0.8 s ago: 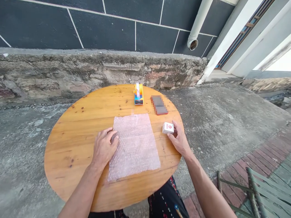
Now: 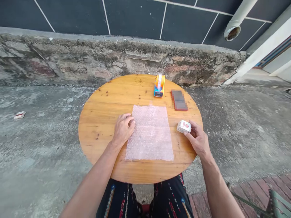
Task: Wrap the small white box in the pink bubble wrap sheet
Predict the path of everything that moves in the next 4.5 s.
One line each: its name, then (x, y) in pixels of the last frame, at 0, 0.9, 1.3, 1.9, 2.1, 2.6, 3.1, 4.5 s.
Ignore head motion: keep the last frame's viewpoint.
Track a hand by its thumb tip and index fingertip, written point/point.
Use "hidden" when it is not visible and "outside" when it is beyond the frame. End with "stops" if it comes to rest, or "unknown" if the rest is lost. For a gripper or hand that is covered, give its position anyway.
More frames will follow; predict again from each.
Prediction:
small white box with red logo: (184, 127) (150, 129) (149, 131) (148, 132) (148, 132) (149, 132) (149, 132) (151, 130)
left hand: (133, 121)/(135, 119) (133, 123)/(135, 120) (133, 123)/(135, 121) (133, 123)/(136, 121) (133, 123)/(136, 121) (131, 121)/(134, 120) (130, 121)/(133, 120) (145, 144)/(146, 146)
right hand: (185, 132)/(189, 122) (153, 135)/(152, 123) (152, 137)/(152, 125) (151, 138)/(151, 126) (151, 139)/(150, 126) (162, 155)/(161, 148) (159, 159)/(154, 159) (156, 135)/(150, 123)

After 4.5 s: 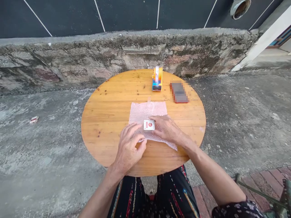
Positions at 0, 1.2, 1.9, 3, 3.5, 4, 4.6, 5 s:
small white box with red logo: (149, 125) (151, 130) (151, 133) stops
left hand: (143, 139)/(144, 141) (146, 128)/(146, 129) (146, 131)/(147, 131) (122, 148)/(119, 141) (136, 136)/(134, 138) (140, 134)/(132, 132) (145, 132)/(143, 132) (146, 130)/(144, 132)
right hand: (154, 130)/(148, 118) (166, 126)/(165, 121) (168, 125)/(168, 119) (152, 139)/(148, 134) (153, 138)/(150, 136) stops

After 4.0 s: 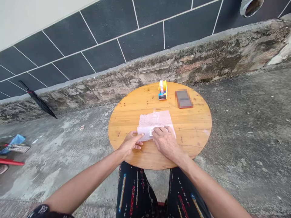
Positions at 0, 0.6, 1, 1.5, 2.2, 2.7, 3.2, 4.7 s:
left hand: (145, 133)/(141, 132) (149, 132)/(148, 132) (150, 130)/(148, 132) (151, 133)/(152, 134) (151, 137)/(156, 134) (153, 137)/(157, 135) (151, 137)/(156, 135) (147, 137)/(155, 136)
right hand: (155, 137)/(153, 136) (155, 136)/(154, 137) (155, 137)/(153, 136) (157, 136)/(153, 135) (161, 130)/(154, 129) (172, 128)/(169, 127) (170, 132)/(171, 130) (164, 130)/(168, 135)

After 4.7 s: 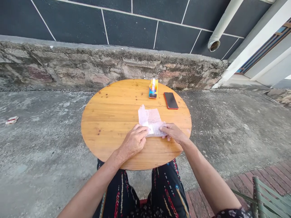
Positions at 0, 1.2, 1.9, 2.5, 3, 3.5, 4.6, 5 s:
pink bubble wrap sheet: (151, 122) (148, 121) (145, 121) (146, 120) (147, 119) (149, 118) (151, 122) (150, 122)
left hand: (143, 135)/(152, 134) (145, 134)/(151, 133) (146, 134)/(150, 136) (144, 134)/(149, 135) (145, 134)/(147, 134) (149, 132)/(148, 134) stops
right hand: (159, 128)/(162, 133) (155, 128)/(154, 122) (152, 133)/(149, 121) (151, 133)/(148, 124) (151, 133)/(146, 123) (154, 134)/(148, 121) (153, 120)/(148, 121) (151, 119)/(148, 121)

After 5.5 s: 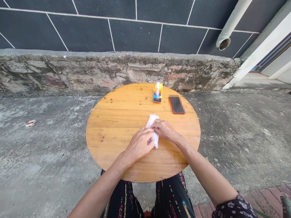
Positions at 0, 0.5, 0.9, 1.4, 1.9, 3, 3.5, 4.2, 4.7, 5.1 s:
pink bubble wrap sheet: (153, 130) (155, 128) (155, 127) (155, 131) (153, 140) (151, 140) (151, 138) (151, 137) (151, 140) (151, 140)
left hand: (151, 140)/(153, 143) (152, 140)/(152, 142) (151, 140)/(152, 141) (151, 143)/(153, 146) (152, 145)/(154, 149) (149, 153)/(153, 144) (150, 144)/(153, 140) (149, 144)/(149, 134) (146, 151)/(149, 140) (146, 151)/(150, 140)
right hand: (155, 128)/(150, 130) (158, 147)/(156, 131) (153, 145)/(153, 131) (155, 148)/(152, 137) (155, 154)/(154, 146) (152, 143)/(151, 142) (152, 147)/(150, 135) (153, 144)/(153, 135) (156, 128)/(152, 125) (155, 129)/(152, 124)

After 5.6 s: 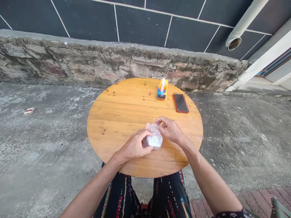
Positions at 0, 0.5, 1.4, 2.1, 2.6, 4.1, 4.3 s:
left hand: (149, 147)/(153, 137) (149, 146)/(153, 138) (150, 146)/(154, 138) (150, 145)/(154, 138) (151, 143)/(154, 135) (153, 143)/(155, 135) (154, 142)/(156, 135)
right hand: (159, 128)/(156, 124) (158, 127)/(155, 127) (155, 119)/(156, 123) (159, 126)/(153, 128) (160, 129)/(151, 131) (158, 137)/(156, 132) (154, 145)/(153, 133)

